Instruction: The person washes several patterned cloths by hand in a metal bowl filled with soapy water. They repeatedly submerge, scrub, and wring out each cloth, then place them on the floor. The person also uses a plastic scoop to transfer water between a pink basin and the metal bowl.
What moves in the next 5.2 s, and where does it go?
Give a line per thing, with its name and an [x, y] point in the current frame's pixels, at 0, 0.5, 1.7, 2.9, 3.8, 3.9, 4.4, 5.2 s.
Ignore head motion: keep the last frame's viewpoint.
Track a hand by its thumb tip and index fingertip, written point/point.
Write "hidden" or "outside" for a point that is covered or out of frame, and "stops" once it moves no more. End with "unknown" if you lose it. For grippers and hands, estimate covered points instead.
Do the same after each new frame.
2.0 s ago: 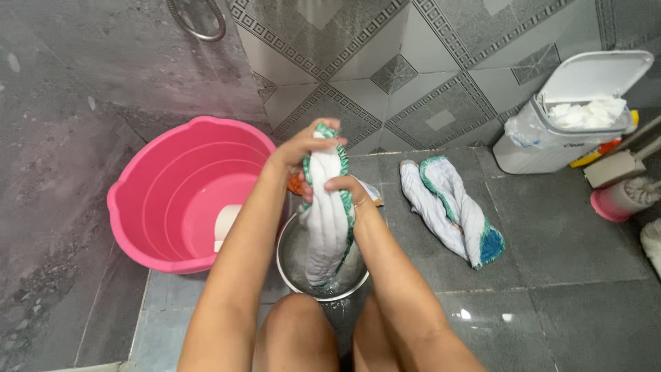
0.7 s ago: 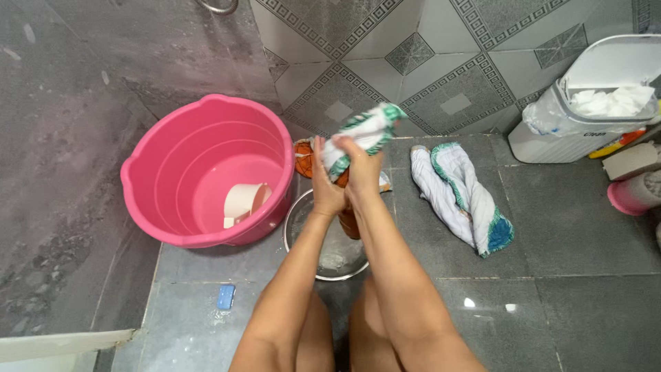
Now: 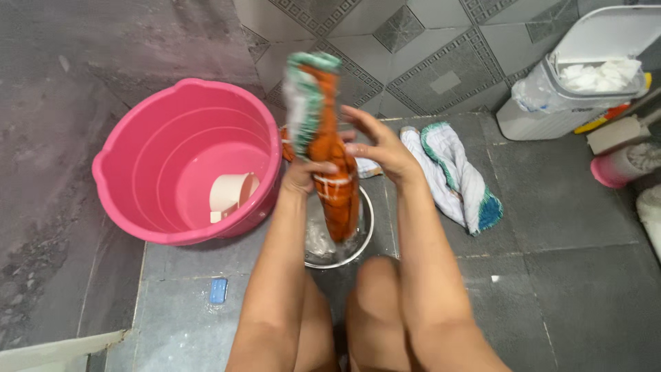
orange and white cloth with green trim: [326, 150] [289, 136] [346, 151] [461, 163] [430, 160] stops
orange and white cloth with pale blue and yellow trim: [362, 163] [362, 163] [362, 163] [362, 163] [317, 119] [315, 110] [305, 103] [310, 192]
left hand: [333, 170]/[339, 140] [306, 172]/[324, 149] [357, 168]/[344, 154] [446, 165]/[445, 125] [335, 217]/[335, 198] [330, 202]/[328, 185] [319, 110]/[265, 74] [317, 228]/[312, 212]
right hand: [351, 152]/[347, 112] [393, 146]/[351, 147] [319, 246]/[311, 235] [469, 161]/[485, 161] [362, 152]/[357, 152] [358, 133]/[353, 131] [329, 61]/[312, 59] [324, 216]/[328, 190]

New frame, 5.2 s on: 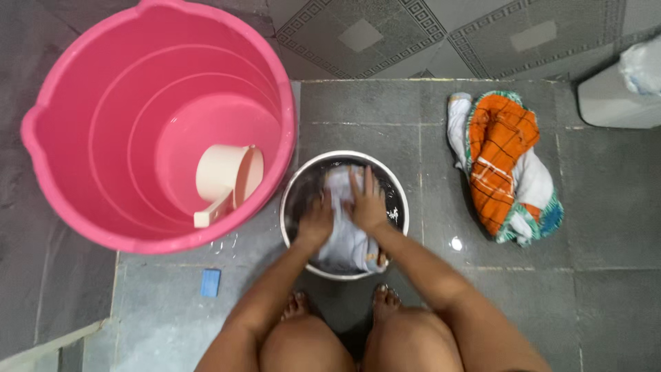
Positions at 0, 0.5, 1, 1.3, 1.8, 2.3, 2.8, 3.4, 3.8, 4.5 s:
orange and white cloth with pale blue and yellow trim: [346, 220] [339, 231] [342, 219] [340, 233] [353, 203] [375, 174] [343, 212] [343, 194] [368, 188] [375, 198]
left hand: [332, 209]/[327, 188] [312, 185]/[321, 192] [328, 199]/[310, 189] [323, 229]/[318, 202] [318, 189]/[318, 180] [338, 188]/[327, 171] [326, 224]/[323, 201] [329, 180]/[320, 182] [439, 232]/[322, 41] [443, 160]/[480, 38]
right hand: [343, 200]/[352, 168] [330, 207]/[348, 196] [358, 188]/[380, 169] [347, 211]/[355, 189] [365, 191]/[374, 179] [412, 164]/[414, 164] [356, 212]/[365, 201] [349, 179]/[359, 183] [428, 80]/[419, 67] [400, 204]/[348, 179]

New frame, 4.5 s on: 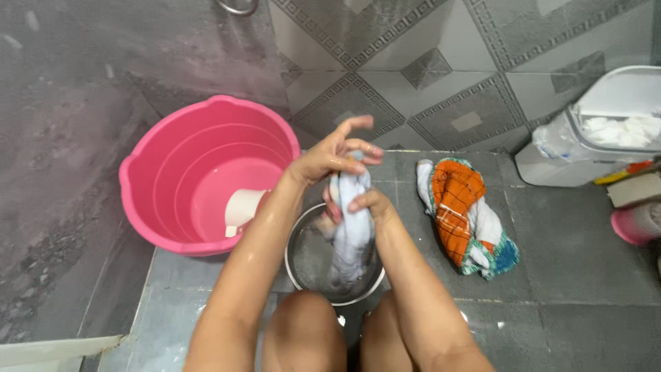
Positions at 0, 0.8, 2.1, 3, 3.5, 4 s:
orange and white cloth with pale blue and yellow trim: [351, 222] [342, 228] [330, 175] [327, 164] [384, 181] [390, 191]
left hand: [363, 168]/[375, 124] [368, 167]/[353, 134] [340, 219]/[366, 190] [352, 167]/[358, 174] [391, 202]/[382, 181] [380, 192]/[369, 174]
right hand: [357, 208]/[329, 198] [338, 184]/[343, 175] [404, 207]/[350, 214] [326, 211]/[332, 210] [337, 265]/[339, 259] [306, 224]/[318, 222]

